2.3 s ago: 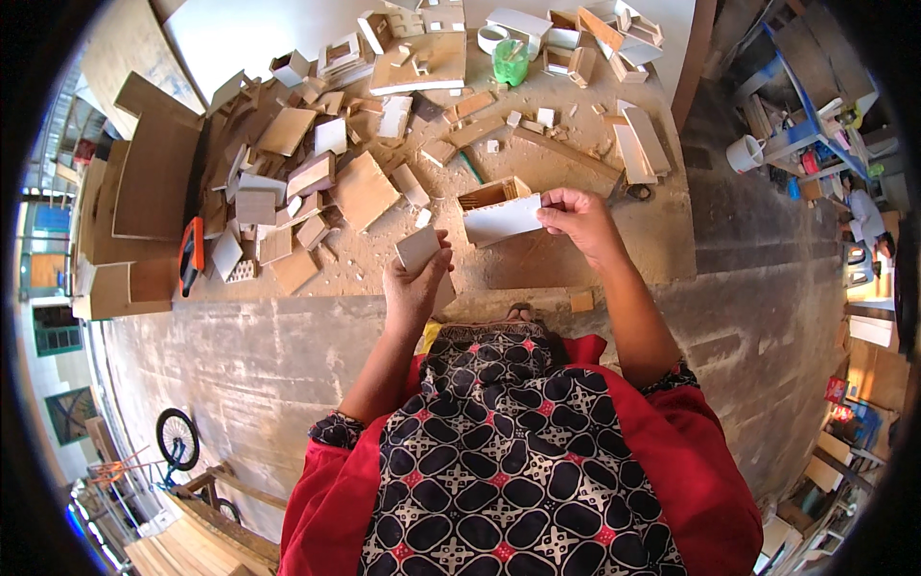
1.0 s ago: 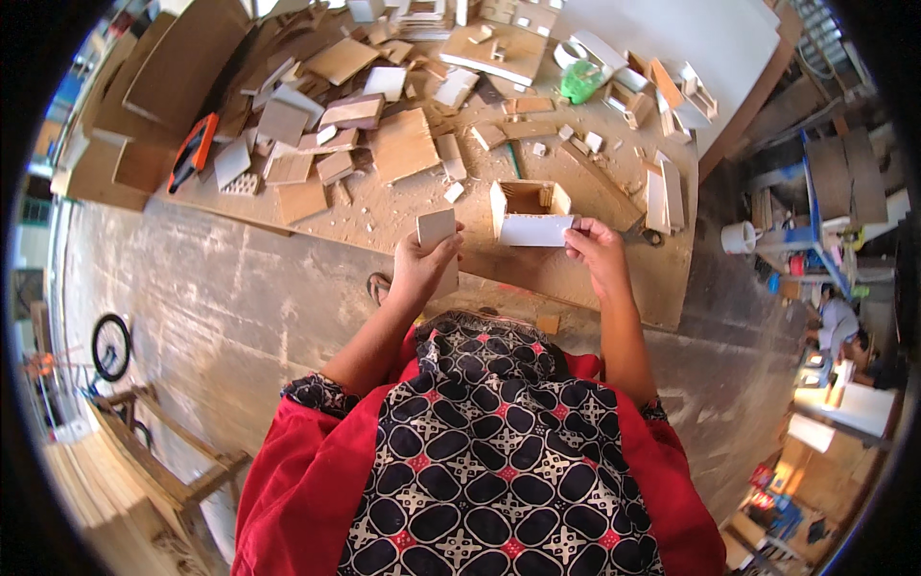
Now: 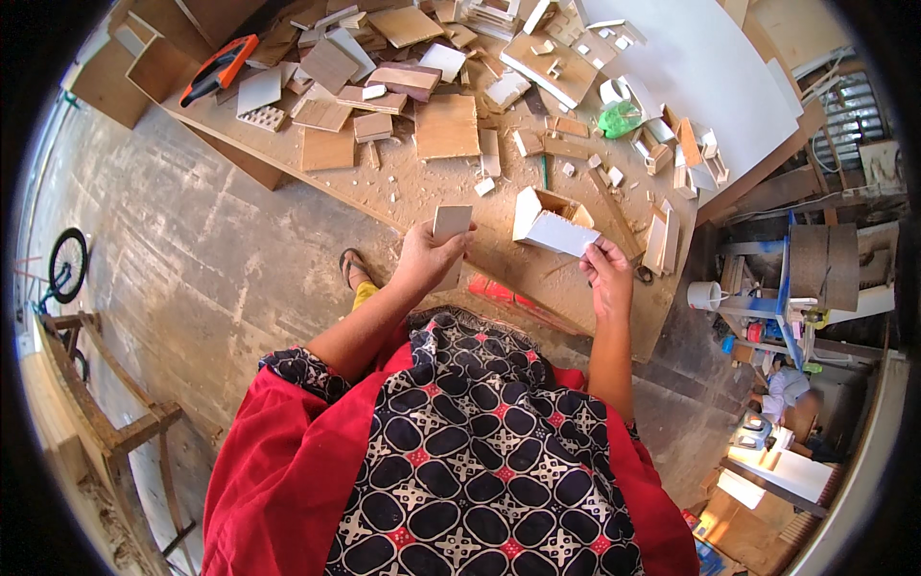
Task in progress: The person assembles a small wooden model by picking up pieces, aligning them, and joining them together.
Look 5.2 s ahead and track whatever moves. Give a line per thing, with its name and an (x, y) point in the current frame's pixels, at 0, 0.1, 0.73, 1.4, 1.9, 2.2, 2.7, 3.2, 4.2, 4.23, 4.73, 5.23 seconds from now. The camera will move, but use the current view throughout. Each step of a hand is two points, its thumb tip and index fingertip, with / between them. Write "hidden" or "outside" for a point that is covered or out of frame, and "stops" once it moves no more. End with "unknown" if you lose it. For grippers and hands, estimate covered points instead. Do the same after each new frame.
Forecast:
white rectangular plywood strip with a rough edge: (561, 235) (561, 235) (559, 233) (554, 251) (552, 278) (558, 284) (598, 233) (451, 58) stops
narrow plywood strip, white and brown faces: (450, 242) (450, 243) (450, 246) (455, 252) (458, 236) (458, 228) (427, 230) (379, 211) (310, 109) (317, 106) (427, 138) (488, 119)
large square plywood panel, white and tan faces: (446, 127) (446, 127) (446, 127) (446, 127) (446, 127) (446, 127) (446, 127) (445, 127) (465, 122) (463, 125) (461, 193) (557, 249)
left hand: (464, 238)/(470, 231) (466, 239)/(470, 232) (468, 245)/(470, 238) (452, 239)/(465, 221) (457, 228)/(465, 210) (460, 219)/(465, 205) (429, 211)/(445, 211) (371, 188)/(402, 179) (301, 78)/(347, 95) (309, 77)/(354, 95) (433, 172)/(455, 155) (490, 148)/(507, 137)
right hand: (589, 246)/(591, 239) (589, 246)/(590, 239) (586, 241)/(588, 234) (586, 258)/(584, 252) (583, 275)/(581, 269) (585, 276)/(579, 265) (629, 238)/(623, 226) (447, 124)/(492, 98) (526, 136)/(479, 117) (524, 141)/(476, 120) (477, 241)/(463, 227) (531, 283)/(533, 275)

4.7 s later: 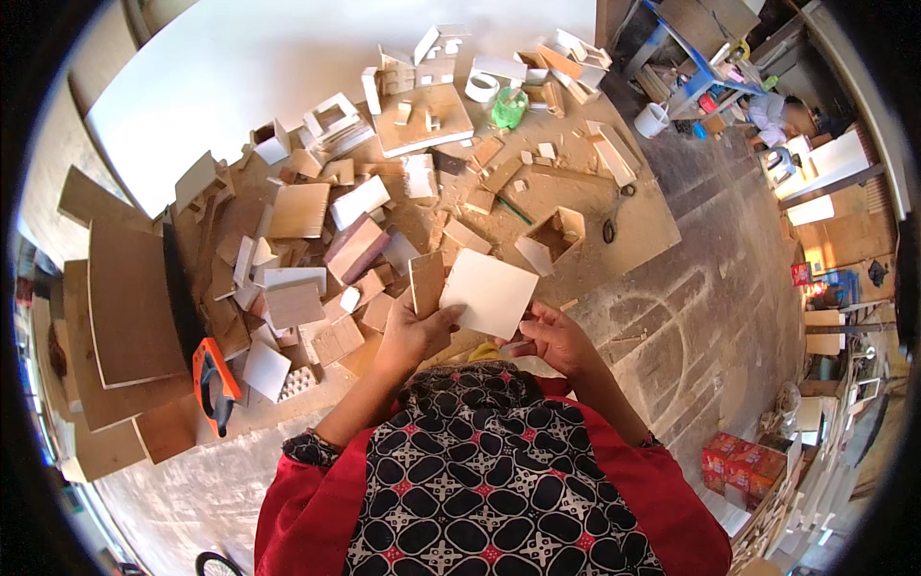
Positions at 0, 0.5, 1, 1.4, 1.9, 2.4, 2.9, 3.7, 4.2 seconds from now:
narrow plywood strip, white and brown faces: (426, 285) (452, 228) (433, 249) (429, 261) (424, 267) (414, 283) (269, 358) (267, 414) (252, 412)
large square plywood panel, white and tan faces: (488, 294) (570, 245) (561, 239) (570, 241) (574, 239) (556, 252) (382, 245) (299, 283) (299, 283)
grey-white rectangular plywood piece: (294, 304) (294, 304) (294, 304) (294, 304) (294, 304) (294, 304) (294, 304) (285, 279) hidden
left hand: (460, 305)/(453, 273) (475, 249)/(470, 223) (454, 268)/(447, 243) (449, 275)/(444, 257) (442, 281)/(439, 264) (429, 296)/(431, 279) (256, 352)/(276, 332) (247, 417)/(263, 385) (234, 421)/(244, 387)
right hand: (528, 309)/(505, 305) (573, 284)/(568, 277) (565, 279)/(558, 275) (574, 276)/(568, 276) (579, 272)/(570, 271) (574, 283)/(564, 269) (451, 238)/(442, 241) (312, 293)/(300, 235) (294, 329)/(254, 300)

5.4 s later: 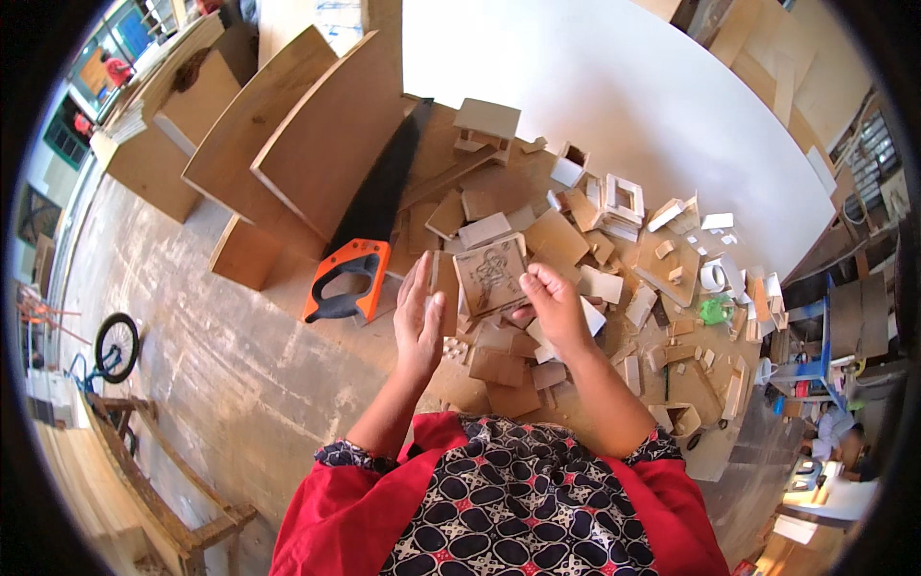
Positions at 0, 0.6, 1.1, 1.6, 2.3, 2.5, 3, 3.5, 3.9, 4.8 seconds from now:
square tile with a drawing and white back: (492, 276) (417, 339) (405, 353) (404, 353) (405, 353) (402, 353) (403, 351) (404, 351) (402, 352) (397, 347)
square plywood panel, tan and white faces: (555, 240) hidden hidden hidden (543, 258) (547, 254) (556, 258) (534, 221) (494, 239) (494, 239)
small brown rectangular plywood piece: (563, 273) (563, 273) (563, 273) (563, 273) (563, 273) (563, 273) (563, 273) (563, 273) (561, 288) (533, 263)
small white-faced wood block: (485, 230) (485, 230) (469, 228) (442, 198) stops
left hand: (440, 296)/(430, 264) (417, 343)/(424, 304) (404, 352)/(413, 323) (405, 353)/(411, 323) (406, 351)/(410, 321) (404, 352)/(408, 322) (404, 350)/(408, 321) (405, 350)/(408, 318) (399, 350)/(403, 323) (360, 333)/(408, 319)
right hand: (521, 276)/(510, 279) (546, 265)/(569, 225) (492, 239)/(486, 214) (480, 259)/(483, 226) (522, 238)/(530, 231) (534, 234)/(543, 216) (566, 260)/(572, 253) (545, 224)/(540, 211) (554, 290)/(568, 256) (591, 304)/(593, 290)

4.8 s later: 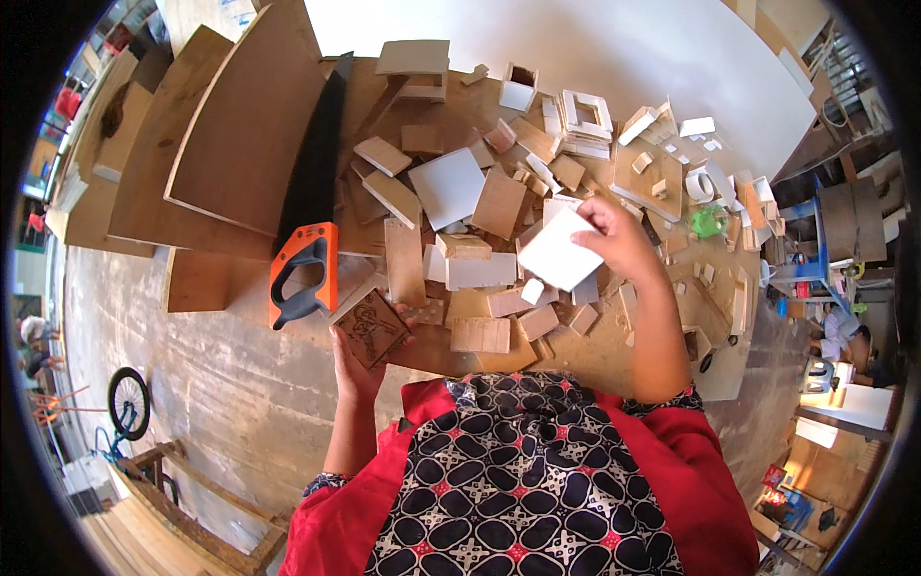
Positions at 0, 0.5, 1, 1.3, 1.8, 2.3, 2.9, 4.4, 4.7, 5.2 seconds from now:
white rectangular plywood strip with a rough edge: (582, 213) (582, 213) (582, 213) (582, 213) (582, 213) (582, 213) (582, 213) (582, 213) (582, 213) (593, 184)
large square plywood panel, white and tan faces: (563, 249) (517, 188) stops
square tile with a drawing and white back: (371, 327) (368, 327) (369, 325) (370, 325) (370, 324) (395, 326) hidden (475, 337) (472, 359) (384, 312)
small white square plywood panel: hidden (470, 308) (470, 308) (470, 308) (465, 302) (477, 298) (475, 342) (524, 300) (495, 321) (428, 293)
small pale plywood offcut: (509, 302) (509, 302) (507, 284) (518, 287) stops
left hand: (328, 324)/(377, 294) (321, 325)/(373, 292) (323, 325)/(373, 290) (324, 326)/(372, 290) (325, 326)/(373, 291) (348, 320)/(404, 289) (404, 295)/(495, 293) (435, 305)/(498, 308) (468, 322)/(487, 321) (403, 304)/(421, 291)
right hand: (573, 237)/(572, 221) (520, 251)/(528, 231) (531, 288)/(532, 280) (497, 322)/(500, 296) (466, 325)/(483, 277) (500, 271)/(509, 281) (490, 369)/(480, 288) (514, 334)/(543, 266) (508, 333)/(522, 273) (614, 188)/(616, 181)

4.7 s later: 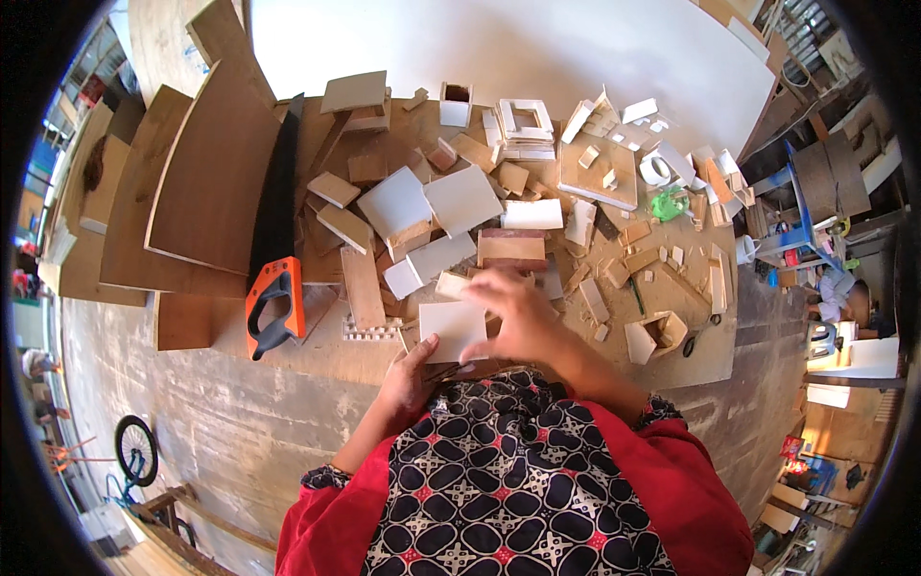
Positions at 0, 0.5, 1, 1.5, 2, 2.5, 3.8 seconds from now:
white rectangular plywood strip with a rough edge: (531, 215) (542, 186) (464, 220) (465, 171) (448, 183) (448, 183) hidden
large square plywood panel, white and tan faces: (463, 200) (463, 200) (463, 200) (470, 200) (441, 193) stops
square tile with a drawing and white back: (439, 370) (352, 334) (364, 330) (364, 346) (344, 350) (340, 355) (308, 383)
small white square plywood panel: (452, 331) (387, 312) (401, 313) (398, 328) (377, 330) (373, 337) (281, 347)
maroon and tan sanding block: (511, 249) (511, 249) (511, 249) (511, 249) (508, 253) (554, 206) (506, 215)
left hand: (428, 335)/(451, 333) (367, 324)/(385, 311) (381, 324)/(395, 313) (379, 341)/(391, 330) (358, 344)/(370, 329) (354, 349)/(366, 335) (262, 373)/(274, 342)
right hand: (467, 341)/(474, 282) (564, 187)/(566, 179) (476, 199)/(486, 169) (486, 180)/(484, 171) (517, 273)/(526, 224) (556, 204)/(555, 218) (342, 284)/(323, 244)

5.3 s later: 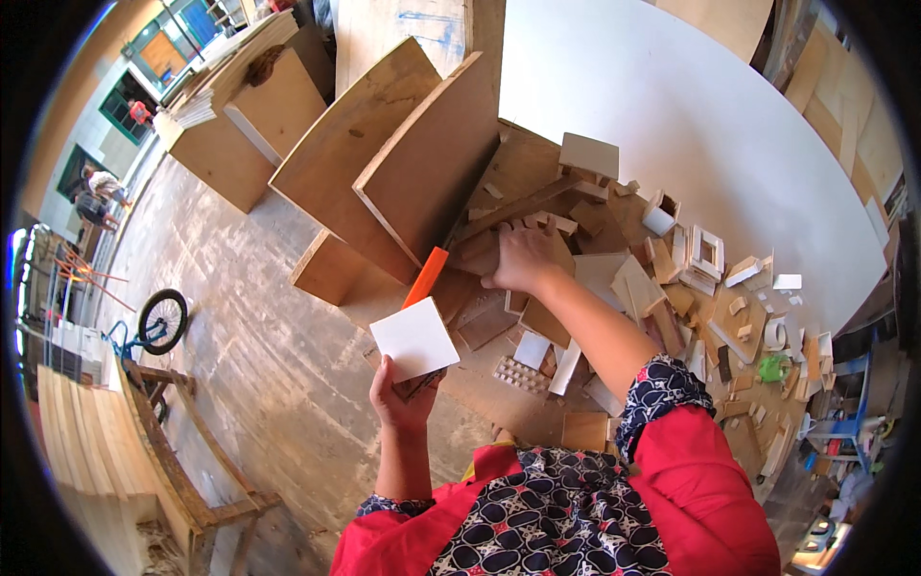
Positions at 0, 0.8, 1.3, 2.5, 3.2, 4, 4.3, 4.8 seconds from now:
large square plywood panel, white and tan faces: (636, 288) (636, 288) (636, 288) (636, 288) (636, 288) (658, 301) (662, 288) (661, 349)
square tile with a drawing and white back: (417, 383) (462, 363) (539, 333) (500, 326) stops
small white square plywood panel: (414, 340) (501, 355) (535, 383) stops
white plywood panel with chipped edge: (479, 255) (615, 320) (677, 350) (600, 415) (576, 444) (538, 421) (540, 418) (549, 400)
left hand: (379, 358)/(399, 329) (476, 358)/(501, 351) (520, 309)/(552, 309) (585, 409)/(590, 404) (576, 458)/(598, 436) (537, 427)/(562, 400) (539, 424)/(565, 400) (533, 427)/(565, 377)
right hand: (490, 281)/(506, 231) (628, 361)/(660, 302) (673, 389)/(719, 347) (622, 433)/(626, 422) (633, 310)/(636, 304) (675, 288)/(672, 281) (694, 273)/(687, 264) (694, 326)/(692, 321)

